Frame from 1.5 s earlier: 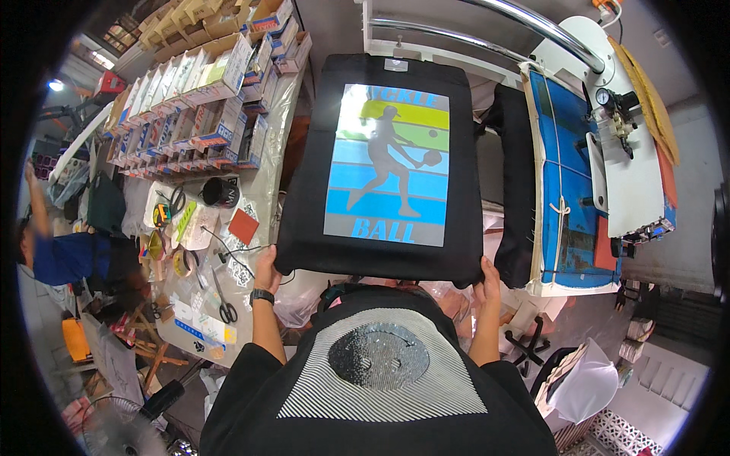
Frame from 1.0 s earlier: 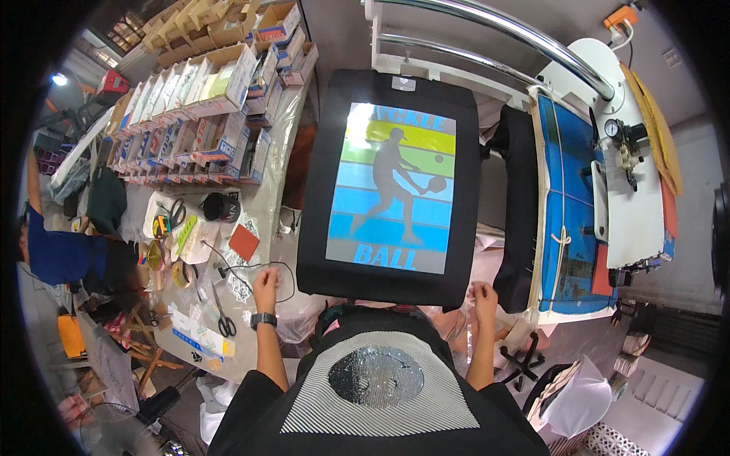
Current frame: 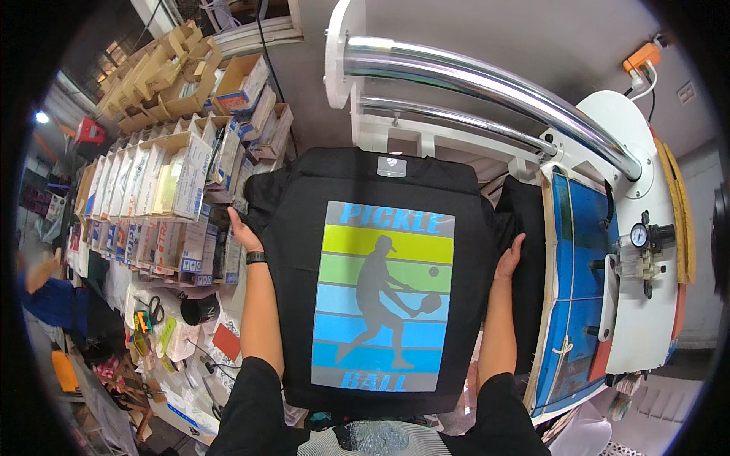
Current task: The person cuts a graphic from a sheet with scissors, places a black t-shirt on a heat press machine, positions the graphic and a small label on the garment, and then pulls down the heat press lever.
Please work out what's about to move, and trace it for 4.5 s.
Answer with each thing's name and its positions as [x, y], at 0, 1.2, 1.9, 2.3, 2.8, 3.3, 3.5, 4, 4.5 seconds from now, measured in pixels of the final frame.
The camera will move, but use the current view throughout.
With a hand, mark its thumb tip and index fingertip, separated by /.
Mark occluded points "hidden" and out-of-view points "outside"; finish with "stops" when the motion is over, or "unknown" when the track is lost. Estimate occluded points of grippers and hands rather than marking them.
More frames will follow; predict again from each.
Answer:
left hand: [226, 211]/[234, 200] [253, 203]/[245, 197] [314, 184]/[310, 173] [269, 222]/[288, 219] [249, 197]/[255, 194] [265, 206]/[253, 203] [275, 236]/[268, 235] [280, 367]/[293, 367] [289, 383]/[294, 385]
right hand: [520, 232]/[510, 222] [501, 240]/[507, 237] [490, 206]/[497, 200] [502, 241]/[485, 240] [497, 230]/[494, 225] [507, 237]/[505, 237] [500, 267]/[495, 268] [465, 369]/[456, 366] [488, 412]/[484, 414]

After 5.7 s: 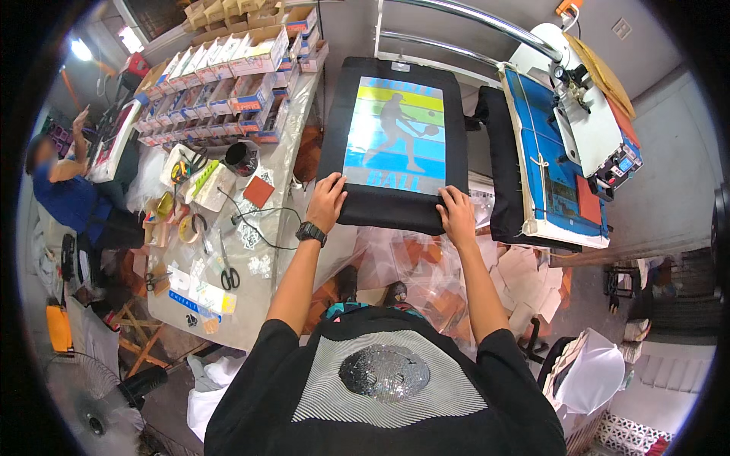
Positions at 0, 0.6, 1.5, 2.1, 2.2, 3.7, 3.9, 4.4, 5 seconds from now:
blue and white sliding heat press head: [570, 146] [570, 146] [570, 146] [570, 146] [570, 146] [571, 144] [553, 137] [469, 114] [434, 101]
left hand: [343, 192]/[343, 178] [344, 197]/[344, 182] [343, 199]/[341, 183] [300, 312]/[297, 315] [301, 322]/[299, 325] [304, 307]/[303, 308] [310, 310]/[311, 313] [316, 272]/[319, 273] [324, 271]/[325, 273]
right hand: [438, 207]/[440, 189] [439, 209]/[440, 191] [439, 210]/[440, 192] [602, 203]/[611, 197] [599, 200]/[607, 194] [589, 187]/[590, 186] [572, 192]/[573, 180] [508, 176]/[554, 152] [437, 158]/[504, 111]

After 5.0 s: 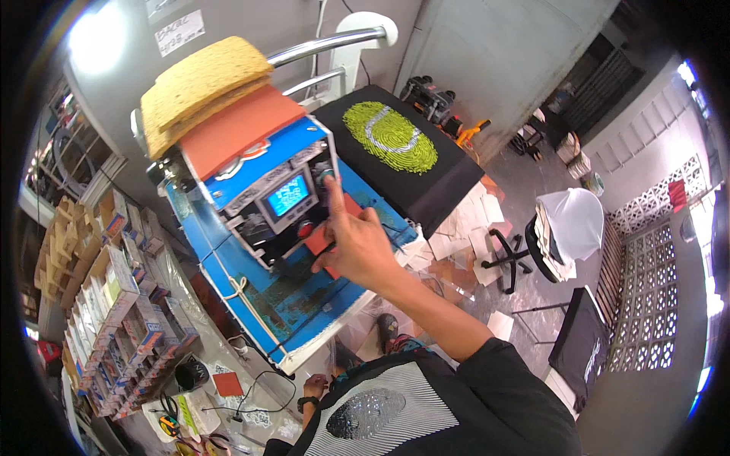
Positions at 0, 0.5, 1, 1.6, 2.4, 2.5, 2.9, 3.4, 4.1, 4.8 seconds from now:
black t-shirt with green tennis ball fingerprint graphic: [394, 148] [394, 148] [394, 148] [570, 193] [643, 307] [628, 327] [658, 349] [634, 340] [597, 339] [592, 350]
blue and white sliding heat press head: [268, 205] [259, 217] stops
left hand: [324, 377]/[326, 376] [382, 330]/[380, 331] [391, 222]/[387, 221] [584, 117]/[581, 115] [649, 261]/[656, 257] [657, 289]/[655, 293] [679, 300]/[678, 303] [624, 283]/[620, 285] [575, 276]/[571, 274] [578, 360]/[574, 354]
right hand: [319, 269]/[332, 178] [342, 329]/[328, 309] [475, 238]/[479, 217] [579, 264]/[581, 258] [623, 394]/[621, 395] [615, 406]/[613, 406] [652, 421]/[651, 424] [595, 392]/[596, 391] [546, 370]/[547, 369] [492, 341]/[488, 341]

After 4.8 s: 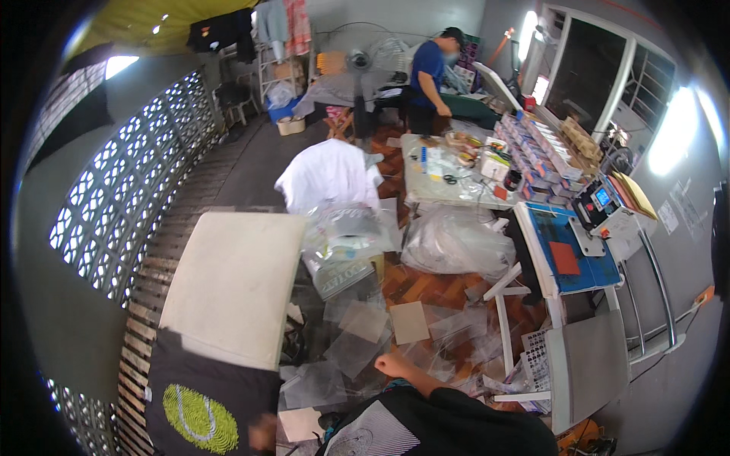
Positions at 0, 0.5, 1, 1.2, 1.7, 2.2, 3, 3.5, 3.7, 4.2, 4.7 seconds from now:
black t-shirt with striped pickleball player graphic: [521, 256] [521, 256] [521, 256] [521, 256] [521, 256] [521, 256] [521, 256] [521, 256] [521, 256] [521, 256] [564, 259]
blue and white sliding heat press head: [584, 234] [584, 234] [584, 234] [584, 234] [593, 235] [597, 239] [595, 242] [599, 247] [609, 263] [629, 311] [635, 328]
left hand: [228, 389]/[237, 398] outside/[317, 8] [422, 258]/[415, 264] [408, 283]/[399, 288] [481, 226]/[473, 233] [415, 282]/[407, 287] [383, 308]/[378, 315] [368, 316]/[364, 322] [386, 301]/[381, 307] [474, 230]/[470, 233] [499, 220]/[495, 233]
right hand: [376, 365]/[377, 365] [458, 314]/[454, 313] [583, 228]/[588, 221] [578, 228]/[588, 225] [575, 219]/[579, 234] [573, 216]/[578, 230] [573, 213]/[577, 223] [580, 222]/[583, 234] [589, 243]/[592, 255] [617, 310]/[616, 321] [548, 334]/[548, 337]

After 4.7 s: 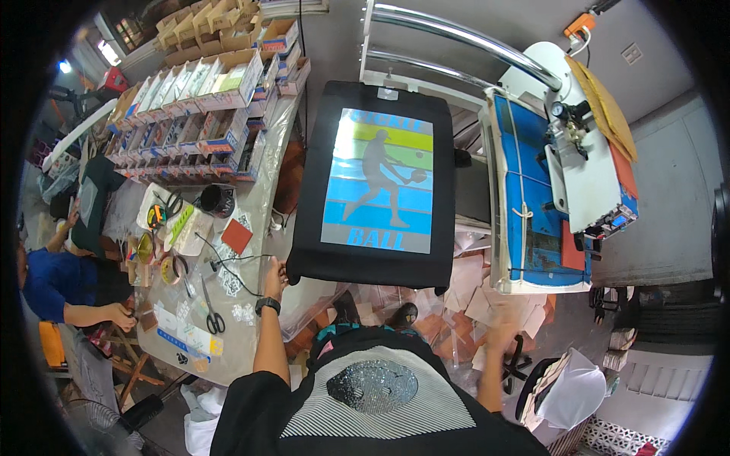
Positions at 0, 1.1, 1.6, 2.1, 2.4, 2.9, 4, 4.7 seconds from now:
black t-shirt with striped pickleball player graphic: [380, 182] [388, 408] outside outside outside outside outside outside
translucent transfer sheet with white Pickleball script: [279, 415] [279, 415] [279, 415] [279, 415] [279, 415] [279, 415] [284, 429] outside
left hand: [276, 258]/[290, 261] outside outside outside outside outside/[443, 449] [301, 437]/[301, 437] outside
right hand: [501, 306]/[500, 302] [420, 166]/[400, 159] unknown

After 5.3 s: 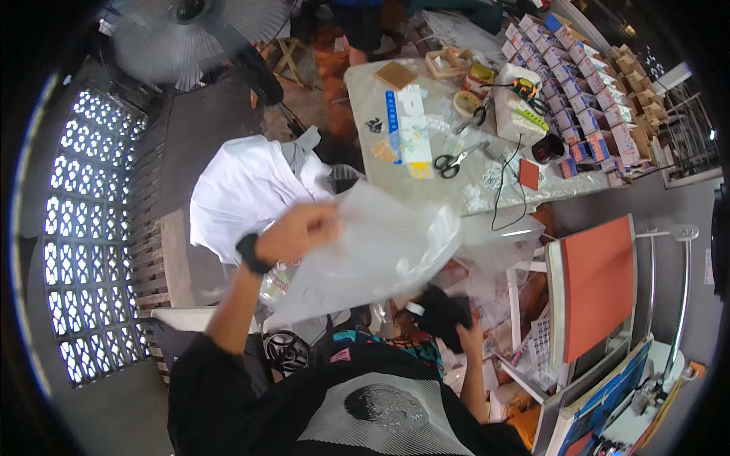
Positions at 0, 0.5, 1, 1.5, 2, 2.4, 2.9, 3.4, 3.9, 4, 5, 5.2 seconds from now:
translucent transfer sheet with white Pickleball script: [371, 253] [430, 173] [444, 160] [444, 160] [444, 160] [444, 160] [444, 160] [444, 160] [444, 160] [444, 160] hidden hidden
plain black t-shirt with white tag: [443, 316] [472, 394] [494, 332] [503, 320] [474, 386] [506, 400] [501, 400] [498, 402] [483, 367] [483, 368] [588, 277] [570, 282]
left hand: [332, 231]/[331, 229] [396, 119]/[398, 113] [455, 191]/[455, 190] [509, 346]/[507, 336] [486, 370]/[495, 363] [529, 383]/[529, 379] [531, 384]/[523, 369] [528, 372]/[529, 355] [501, 264]/[505, 259] [501, 260]/[502, 257] [633, 187]/[622, 180] [616, 191]/[613, 187]
right hand: [455, 328]/[458, 317] [466, 400]/[468, 398] [496, 350]/[501, 345] [491, 354]/[506, 347] [477, 392]/[489, 393] [518, 428]/[523, 423] outside [533, 452]/[528, 448] outside outside [642, 317]/[635, 325] [626, 321]/[624, 326]

